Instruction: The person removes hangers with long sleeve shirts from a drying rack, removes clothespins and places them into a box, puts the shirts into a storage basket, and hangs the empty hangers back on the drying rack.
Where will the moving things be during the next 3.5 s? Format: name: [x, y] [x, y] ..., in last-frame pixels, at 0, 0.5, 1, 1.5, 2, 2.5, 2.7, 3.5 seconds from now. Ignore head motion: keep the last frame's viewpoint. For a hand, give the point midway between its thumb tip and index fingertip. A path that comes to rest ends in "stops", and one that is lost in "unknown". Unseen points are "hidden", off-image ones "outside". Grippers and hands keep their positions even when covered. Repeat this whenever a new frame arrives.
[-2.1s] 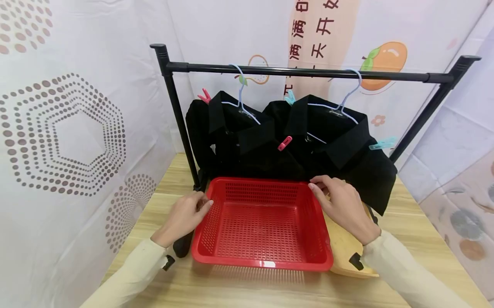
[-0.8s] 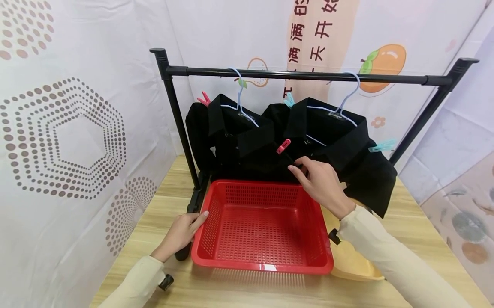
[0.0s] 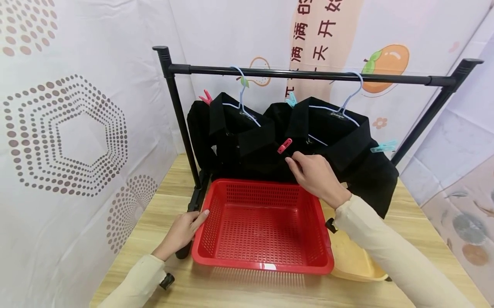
black collared shirt: [237, 147] [237, 147] [247, 142] [253, 145] [266, 147] [275, 152] [277, 155] [268, 182]
light blue hanger: [242, 106] [242, 107] [250, 96] [260, 98] [275, 96] [291, 92] [295, 96] [277, 138]
pink clothespin: [285, 145] [286, 143] [292, 139] [314, 139] [340, 138] [364, 139] [367, 143] [348, 178]
pink clothespin: [206, 98] [206, 98] [219, 89] [218, 93] [220, 94] [223, 95] [224, 98] [212, 145]
right hand: [290, 166] [290, 163] [295, 157] [316, 156] [344, 156] [368, 158] [371, 166] [353, 201]

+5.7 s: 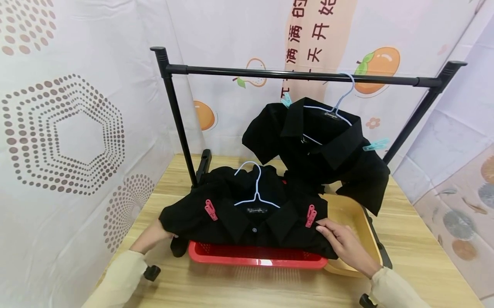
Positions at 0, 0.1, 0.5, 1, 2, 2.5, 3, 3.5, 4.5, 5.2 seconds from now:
pink clothespin: [311, 216] [311, 215] [313, 210] [314, 208] [309, 215] [309, 215] [309, 218] [310, 217] [314, 204] [320, 199]
right hand: [316, 232] [316, 232] [319, 225] [320, 224] [312, 216] [310, 216] [312, 216] [314, 213] [317, 204] [323, 199]

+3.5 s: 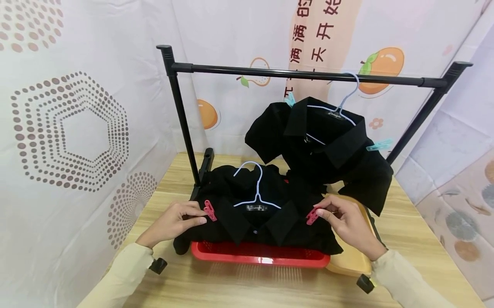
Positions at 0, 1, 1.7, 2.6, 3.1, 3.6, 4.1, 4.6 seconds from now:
pink clothespin: [313, 216] [317, 204] [322, 199] [343, 202] [351, 204] [352, 205] [350, 212] [349, 220]
right hand: [317, 212] [320, 203] [327, 199] [347, 202] [351, 206] [348, 208] [347, 217] [345, 225]

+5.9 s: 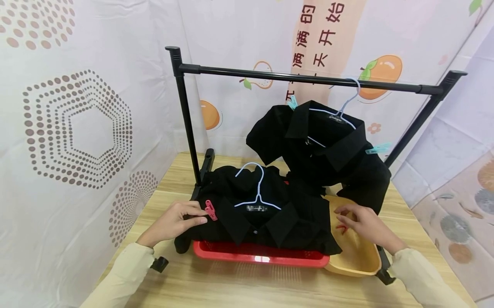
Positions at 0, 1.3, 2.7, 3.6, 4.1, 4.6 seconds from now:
right hand: [337, 217] [303, 208] [250, 205] [210, 210] [204, 219] [204, 219]

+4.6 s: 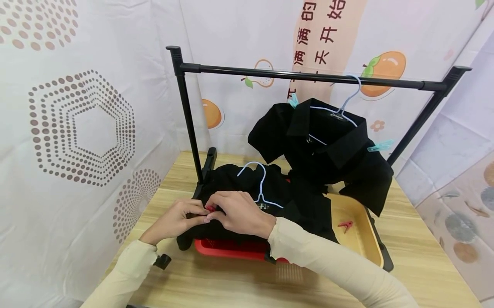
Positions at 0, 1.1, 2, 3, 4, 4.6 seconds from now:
light blue hanger: [261, 196] [261, 196] [260, 192] [261, 183] [259, 197] [259, 197]
pink clothespin: [211, 209] [214, 214] [218, 207] [246, 202] [272, 202] [291, 200]
right hand: [204, 216] [206, 209] [212, 207] [241, 202] [270, 203] [292, 198]

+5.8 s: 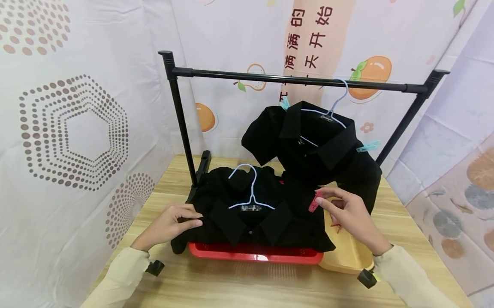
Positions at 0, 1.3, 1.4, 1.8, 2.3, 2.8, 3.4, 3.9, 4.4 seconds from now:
pink clothespin: [316, 202] [337, 220] [338, 221] [339, 227] [344, 228] [343, 232] [341, 234] [341, 240] hidden
right hand: [318, 200] [337, 216] [338, 217] [338, 224] [337, 232] [338, 238] [339, 242] [322, 219] [309, 230]

